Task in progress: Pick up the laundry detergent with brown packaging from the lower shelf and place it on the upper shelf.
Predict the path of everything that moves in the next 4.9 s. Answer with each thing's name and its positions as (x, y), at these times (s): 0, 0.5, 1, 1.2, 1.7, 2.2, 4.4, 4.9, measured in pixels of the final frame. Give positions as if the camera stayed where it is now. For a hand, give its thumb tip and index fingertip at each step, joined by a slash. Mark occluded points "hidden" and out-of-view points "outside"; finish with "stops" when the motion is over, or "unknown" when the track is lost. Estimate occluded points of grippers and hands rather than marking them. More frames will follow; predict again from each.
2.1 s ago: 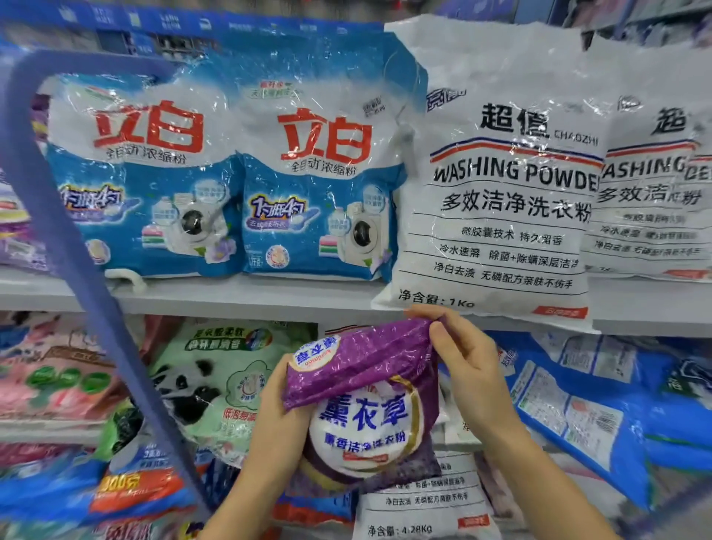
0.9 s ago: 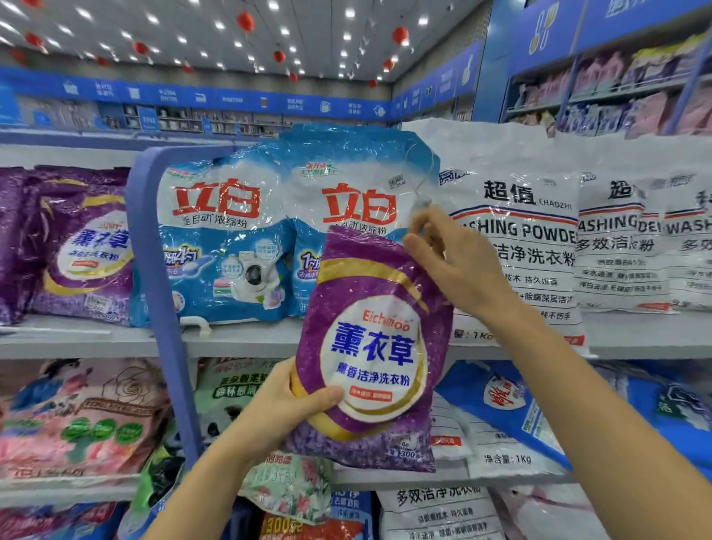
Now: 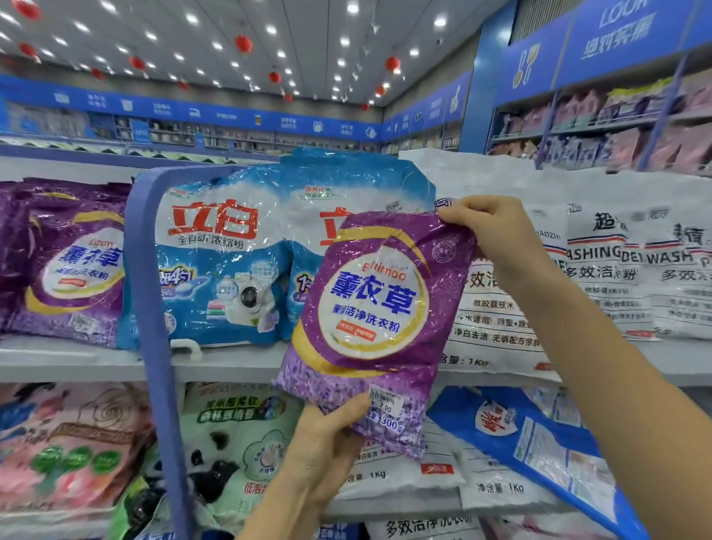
purple lavender detergent bag: (375, 323) (358, 313) (362, 301) (354, 295) (201, 339) outside hidden hidden
blue detergent bag: (540, 448) (540, 448) (540, 448) (540, 448) (540, 448) (540, 448) (540, 448) (609, 435)
left hand: (380, 421)/(369, 368) (350, 414)/(336, 349) (271, 373)/(275, 381) (274, 394)/(274, 397) (160, 425)/(164, 391) outside unknown
right hand: (435, 210)/(439, 223) (437, 224)/(417, 228) (411, 215)/(410, 213) (396, 209)/(393, 205) (244, 235)/(232, 242) (44, 313)/(84, 254) outside (553, 480)/(555, 454)

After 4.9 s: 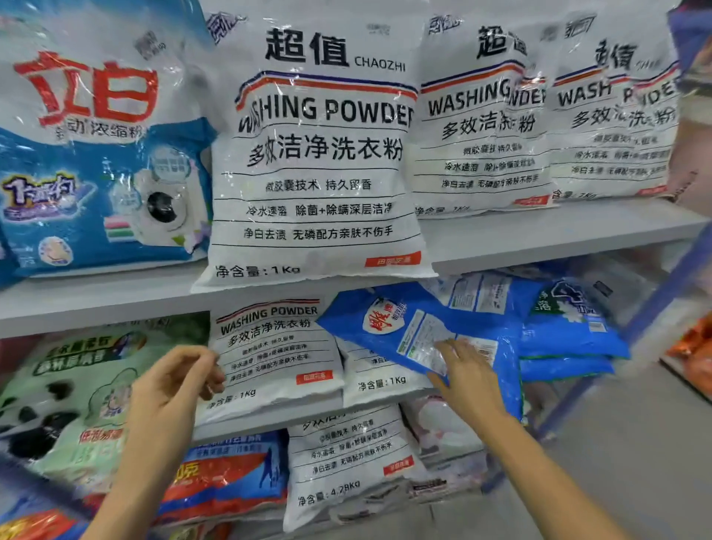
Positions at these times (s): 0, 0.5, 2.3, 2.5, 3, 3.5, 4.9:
blue detergent bag: (434, 337) (448, 328) (548, 303) (551, 309) (549, 308) (540, 313) (571, 275)
left hand: (213, 356)/(224, 365) (289, 338)/(300, 341) (479, 285)/(450, 284) (480, 295)/(453, 284) (504, 304)/(480, 280) (507, 305)/(477, 286) (381, 219)/(309, 201)
right hand: (429, 370)/(438, 344) (421, 374)/(425, 337) (593, 290)/(589, 281) (592, 297)/(599, 288) (605, 321)/(593, 296) (549, 288)/(541, 286) (490, 175)/(488, 159)

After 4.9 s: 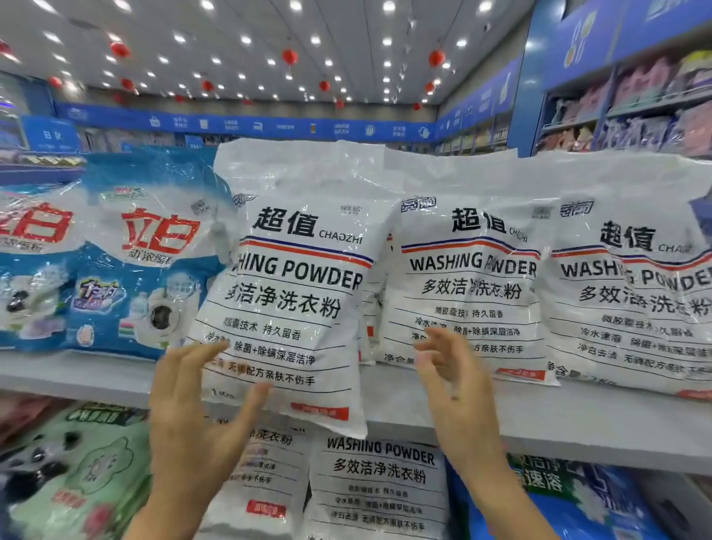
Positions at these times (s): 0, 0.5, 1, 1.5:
white washing powder bag: (291, 292) (301, 291) (313, 283) (309, 281)
left hand: (269, 373)/(233, 340) (270, 322)/(244, 272) (272, 327)/(249, 292) (258, 362)/(223, 296)
right hand: (411, 346)/(415, 329) (342, 236)/(353, 233) (377, 199)/(374, 221) (361, 276)/(371, 271)

